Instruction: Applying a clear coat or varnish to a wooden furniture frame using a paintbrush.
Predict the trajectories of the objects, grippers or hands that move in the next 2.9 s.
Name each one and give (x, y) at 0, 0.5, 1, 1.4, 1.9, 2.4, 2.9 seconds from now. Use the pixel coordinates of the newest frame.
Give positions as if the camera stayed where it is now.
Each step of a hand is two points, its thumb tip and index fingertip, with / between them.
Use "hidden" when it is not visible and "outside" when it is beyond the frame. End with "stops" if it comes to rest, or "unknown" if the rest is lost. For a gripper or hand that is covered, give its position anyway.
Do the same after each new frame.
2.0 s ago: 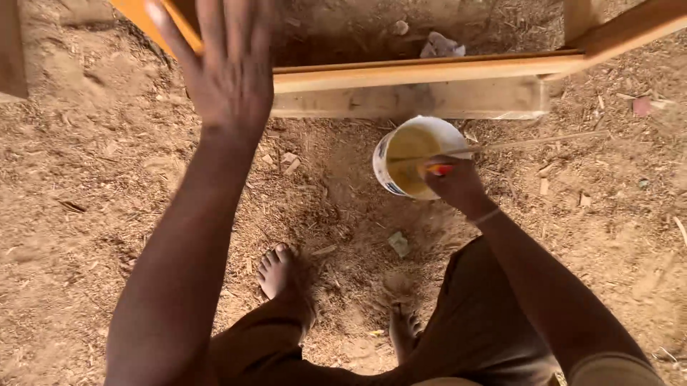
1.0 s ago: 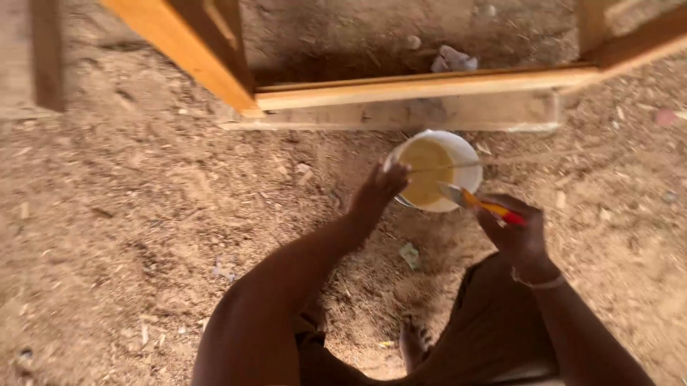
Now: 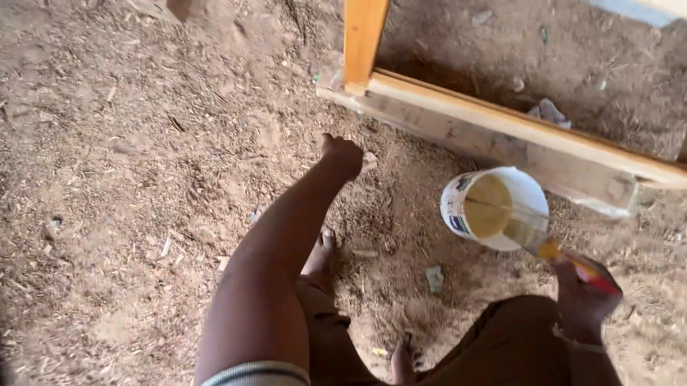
paintbrush with yellow and red handle: (554, 253) (579, 266) (543, 176) (609, 106) (490, 38) (684, 145) (470, 34)
left hand: (351, 180)/(347, 168) (339, 163)/(337, 154) (321, 166)/(323, 150) (320, 157)/(321, 140) outside outside outside
right hand: (564, 257)/(568, 258) (603, 277)/(580, 266) (568, 208)/(559, 204) (624, 167)/(643, 128) (432, 74)/(442, 60) (607, 185)/(628, 161) (453, 94)/(469, 68)

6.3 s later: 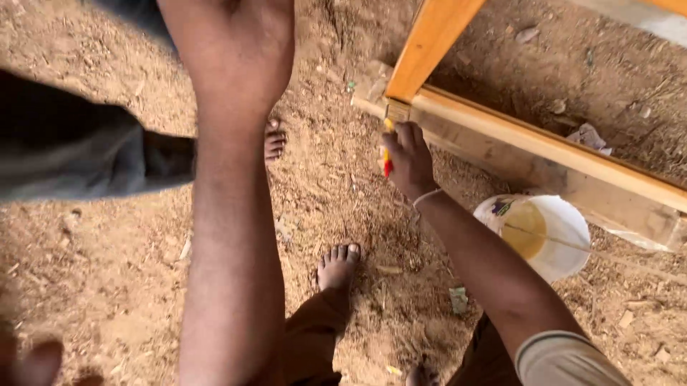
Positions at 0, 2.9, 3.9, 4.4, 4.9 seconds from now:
paintbrush with yellow and red handle: (390, 131) outside (429, 150) (383, 153) (409, 147)
left hand: outside/(264, 11) outside unknown
right hand: (389, 150)/(386, 136) (668, 38)/outside (428, 174)/(432, 165) (390, 176)/(389, 163) (409, 163)/(403, 149)

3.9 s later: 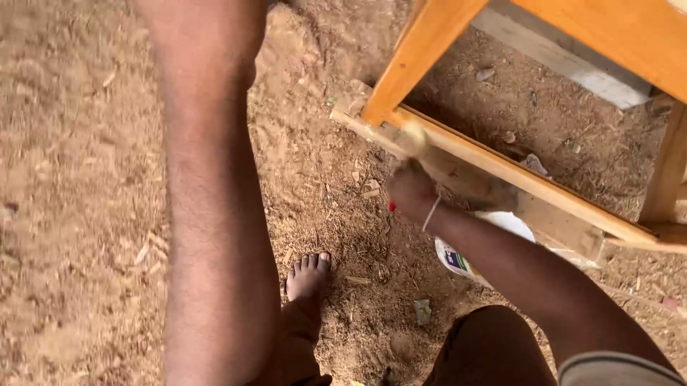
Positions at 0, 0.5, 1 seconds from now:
paintbrush with yellow and red handle: (406, 164) (362, 164) (387, 160)
right hand: (404, 186)/(408, 179) (368, 187)/(368, 174) (387, 175)/(383, 161)

